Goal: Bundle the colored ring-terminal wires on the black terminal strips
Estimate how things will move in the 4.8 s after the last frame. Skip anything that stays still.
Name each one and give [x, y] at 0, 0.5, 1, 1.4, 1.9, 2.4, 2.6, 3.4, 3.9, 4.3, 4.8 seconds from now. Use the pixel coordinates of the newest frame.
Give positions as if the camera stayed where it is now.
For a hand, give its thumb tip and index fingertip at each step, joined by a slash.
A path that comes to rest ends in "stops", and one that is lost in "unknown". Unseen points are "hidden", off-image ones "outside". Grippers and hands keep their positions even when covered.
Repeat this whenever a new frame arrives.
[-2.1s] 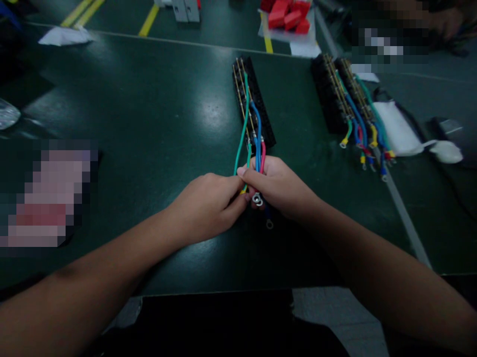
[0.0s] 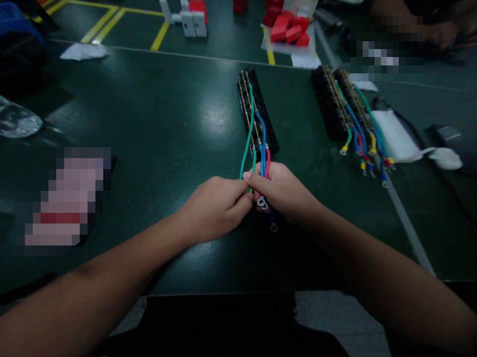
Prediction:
left hand: [252, 195]/[247, 208] [253, 195]/[246, 208] [251, 195]/[239, 209] [250, 194]/[245, 203] [251, 195]/[242, 204] [250, 194]/[243, 202] [250, 193]/[243, 200] [247, 192]/[240, 201] stops

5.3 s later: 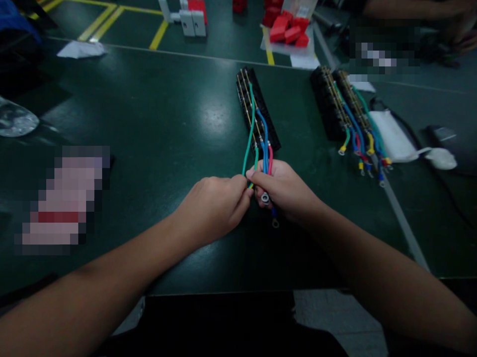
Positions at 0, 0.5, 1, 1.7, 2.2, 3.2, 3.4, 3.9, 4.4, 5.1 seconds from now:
left hand: [247, 192]/[239, 200] [248, 190]/[240, 200] [254, 195]/[241, 201] [249, 191]/[241, 196] [252, 195]/[242, 199] [252, 195]/[243, 198] [252, 196]/[242, 199] [252, 196]/[242, 198] [252, 196]/[245, 193] [252, 196]/[246, 193]

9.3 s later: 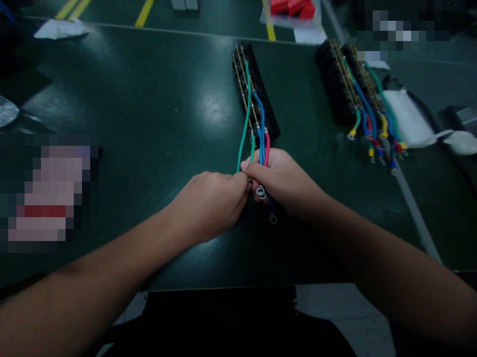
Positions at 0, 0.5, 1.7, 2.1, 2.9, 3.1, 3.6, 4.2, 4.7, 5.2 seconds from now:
left hand: [246, 188]/[239, 189] [249, 187]/[243, 182] [247, 185]/[246, 174] [247, 187]/[244, 178] [248, 188]/[244, 179] [247, 187]/[243, 180] [247, 187]/[244, 178] [246, 187]/[241, 182] [248, 186]/[239, 185] [248, 187]/[240, 187]

